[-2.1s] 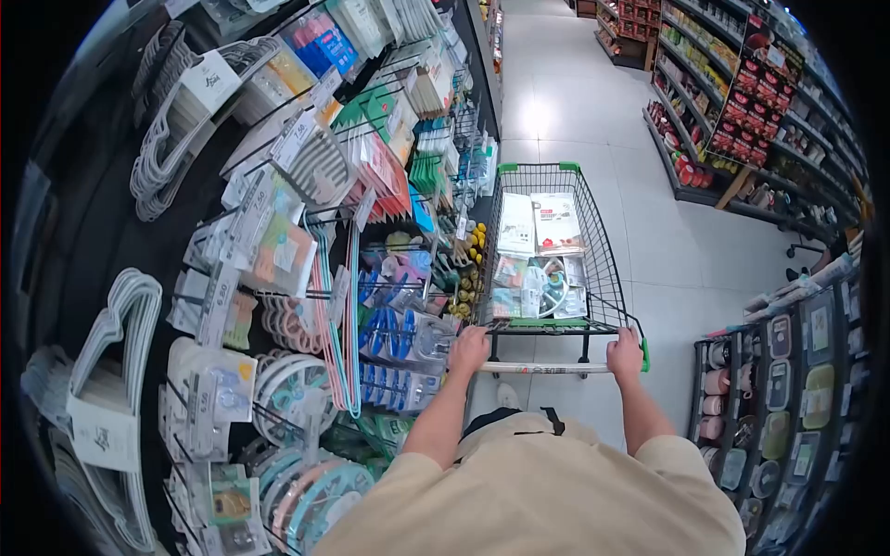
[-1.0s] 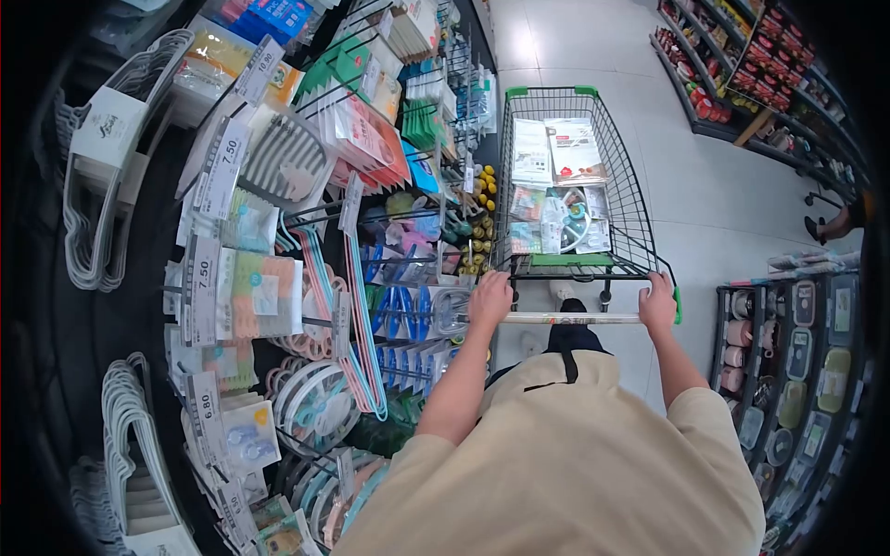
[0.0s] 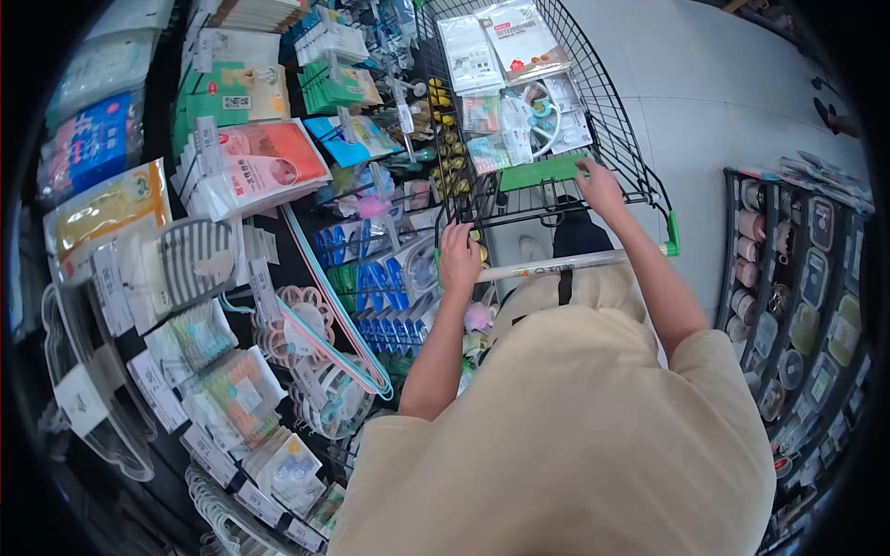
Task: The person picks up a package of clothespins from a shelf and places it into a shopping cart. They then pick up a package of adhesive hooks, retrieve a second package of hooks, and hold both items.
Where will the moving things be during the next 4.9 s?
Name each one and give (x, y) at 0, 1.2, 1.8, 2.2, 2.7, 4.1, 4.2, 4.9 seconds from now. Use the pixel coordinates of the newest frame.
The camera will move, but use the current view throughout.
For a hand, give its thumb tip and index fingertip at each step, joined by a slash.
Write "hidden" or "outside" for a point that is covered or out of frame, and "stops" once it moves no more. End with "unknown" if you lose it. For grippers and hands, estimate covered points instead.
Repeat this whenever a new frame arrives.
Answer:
black wire shopping cart with green trim: (535, 118) (483, 99) stops
package of pastel clothespins: (499, 150) (511, 163) (510, 155) (520, 143) (527, 124) (360, 261) (356, 263) (383, 262)
left hand: (471, 239)/(470, 226) (469, 230)/(469, 213) (469, 226)/(467, 209) (456, 216)/(453, 203) (443, 204)/(441, 189) (351, 384)/(338, 358) (337, 390)/(325, 366) (354, 346)/(353, 322)
right hand: (581, 172)/(582, 164) (519, 147)/(529, 147) (516, 138)/(521, 139) (518, 138)/(517, 138) (515, 145)/(517, 149) (340, 374)/(315, 340) (348, 383)/(318, 347) (303, 398)/(286, 371)

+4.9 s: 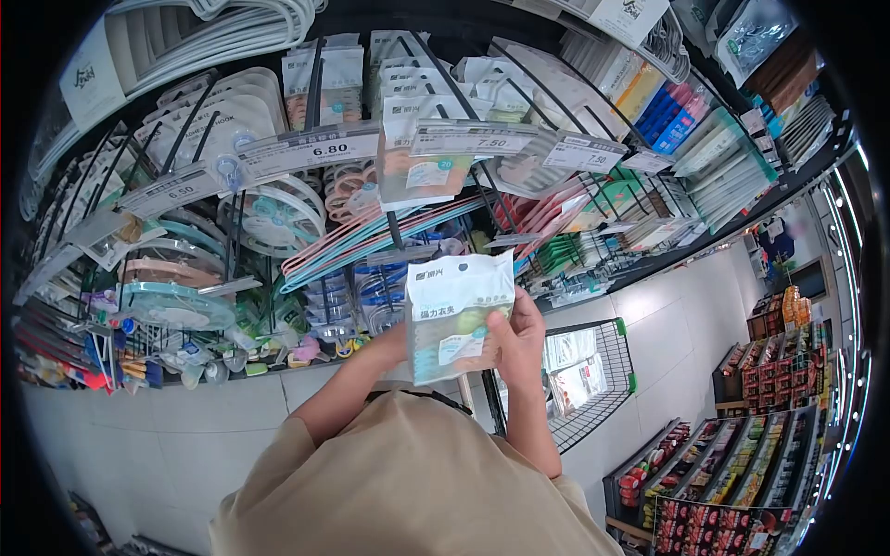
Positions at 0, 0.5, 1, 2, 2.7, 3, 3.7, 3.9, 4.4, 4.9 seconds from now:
package of pastel clothespins: (459, 317) (430, 243) (434, 227) (445, 215) (453, 208) stops
left hand: (449, 321)/(461, 316) (410, 210)/(386, 159) (414, 181)/(419, 151) (412, 164)/(412, 138) (412, 153)/(423, 141) (406, 160)/(413, 148) (415, 151)/(435, 134) (409, 153)/(427, 128) (417, 145)/(431, 121) (413, 149)/(424, 140)
right hand: (488, 313)/(492, 283) (460, 227)/(480, 191) (472, 198)/(485, 157) (485, 198)/(501, 164) (498, 201)/(508, 170) (496, 211)/(505, 179) (499, 191)/(506, 165) (501, 192)/(511, 164) (508, 184)/(514, 156) (497, 199)/(535, 165)

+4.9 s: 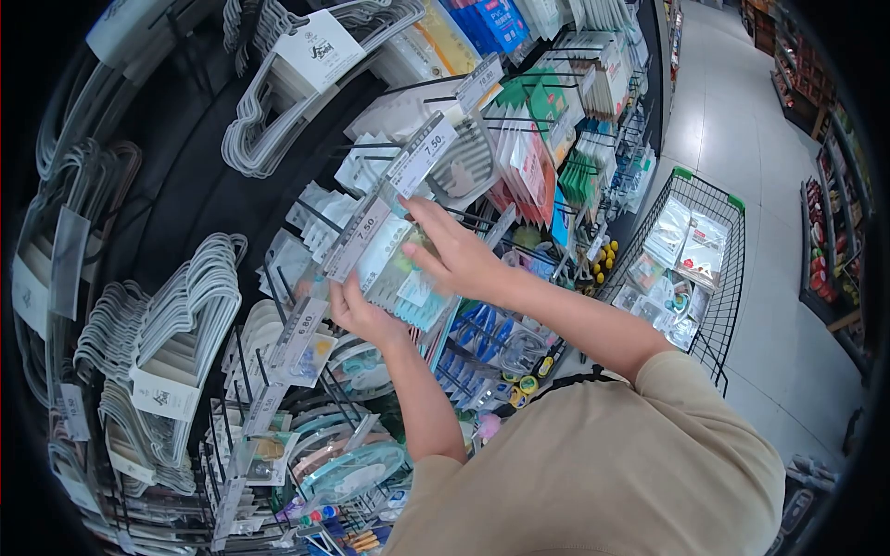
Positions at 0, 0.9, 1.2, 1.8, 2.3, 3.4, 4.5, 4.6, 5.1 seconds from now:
package of pastel clothespins: (400, 275) (398, 269) (398, 270) (396, 268) (398, 269) (396, 270) (391, 262) stops
left hand: (349, 273)/(351, 260) (351, 254)/(309, 237) (347, 255)/(331, 248) (334, 253)/(327, 250) (348, 248)/(334, 244) (359, 267)/(318, 266) (358, 272)/(340, 263) (362, 280)/(338, 271) (428, 305)/(411, 287)
right hand: (409, 248)/(407, 200) (412, 261)/(409, 215) (413, 262)/(408, 214) (410, 262)/(407, 215) (415, 262)/(414, 216) (413, 263)/(415, 222) (437, 268)/(428, 234) (448, 265)/(437, 234) (502, 255)/(488, 233)

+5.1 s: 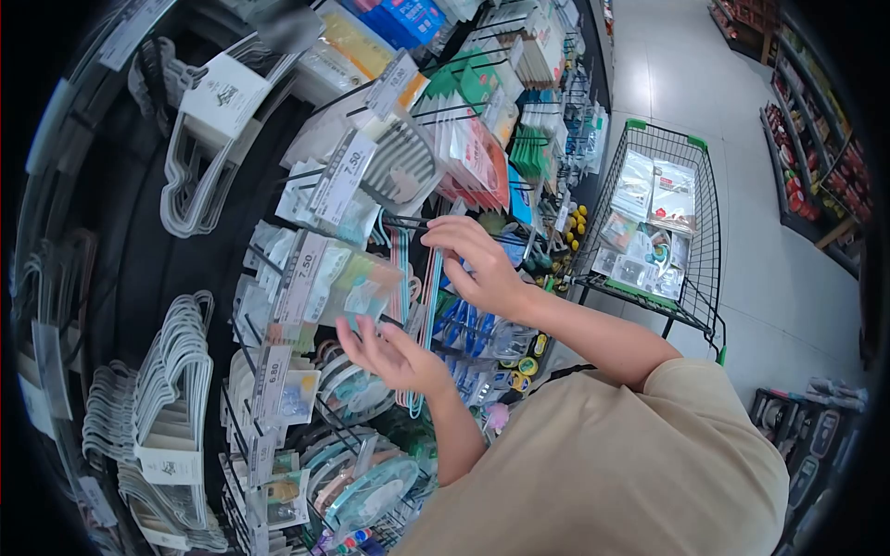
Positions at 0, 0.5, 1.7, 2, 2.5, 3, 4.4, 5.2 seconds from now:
black wire shopping cart with green trim: (651, 232) (651, 232) (651, 232) (662, 239) (650, 249) (644, 247) (608, 287) (608, 287)
white sticky hook package: (629, 271) (629, 271) (629, 271) (629, 271) (629, 271) (631, 275) (485, 411) (370, 509)
left hand: (388, 325)/(366, 312) (552, 305)/(557, 295) (573, 255)/(565, 243) (574, 255)/(565, 259) (574, 258)/(567, 262) (573, 259)/(565, 264) (460, 423)/(465, 409) (374, 527)/(371, 517)
right hand: (451, 257)/(430, 239) (602, 242)/(597, 230) (659, 297)/(662, 293) (655, 294)/(657, 290) (649, 289)/(659, 293) (642, 289)/(652, 293) (497, 389)/(498, 384) (371, 508)/(374, 505)

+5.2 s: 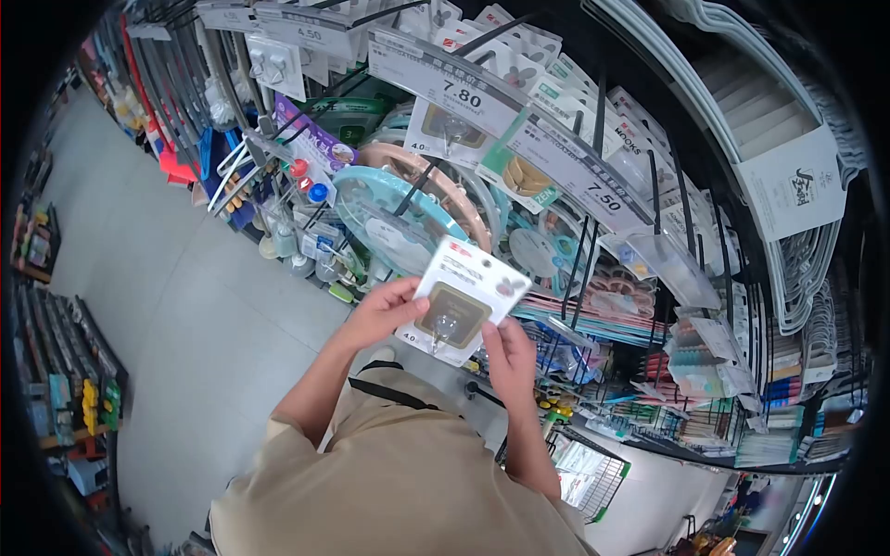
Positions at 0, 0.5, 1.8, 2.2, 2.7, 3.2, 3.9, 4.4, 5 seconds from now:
white sticky hook package: (460, 302) (443, 210) (429, 167) (418, 170) (430, 175) (417, 173) (425, 157) (454, 117) (452, 127)
left hand: (423, 304)/(435, 292) (406, 166)/(416, 140) (392, 108)/(400, 80) (387, 109)/(395, 79) (400, 116)/(406, 87) (388, 108)/(396, 80) (400, 100)/(404, 74) (425, 82)/(423, 55) (403, 93)/(398, 63)
right hand: (486, 327)/(481, 322) (464, 304)/(507, 246) (467, 305)/(477, 262) (469, 311)/(483, 270) (479, 327)/(490, 289) (481, 335)/(491, 299) (467, 331)/(473, 298) (493, 335)/(499, 305) (491, 337)/(497, 312)

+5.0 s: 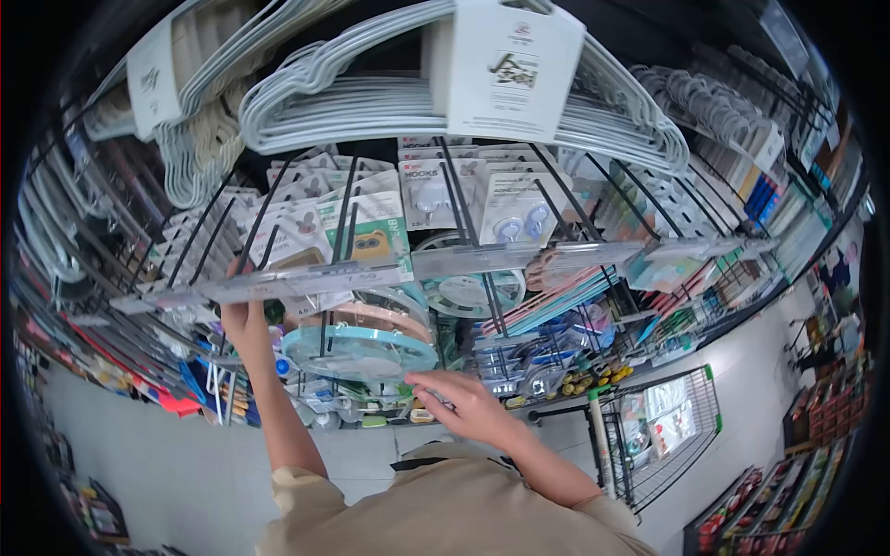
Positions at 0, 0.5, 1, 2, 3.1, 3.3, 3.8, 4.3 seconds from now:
left hand: (257, 284)/(243, 265) (232, 387)/(226, 373) (344, 447)/(345, 441) (414, 455)/(410, 449) (463, 438)/(461, 438) (450, 443)/(450, 446) (436, 467)/(439, 469) (423, 482)/(424, 481)
right hand: (423, 396)/(413, 378) (425, 421)/(418, 418) (483, 450)/(479, 438) (546, 480)/(547, 478) (572, 490)/(570, 484) (573, 475)/(571, 469) (555, 446)/(552, 440) (526, 444)/(525, 436)

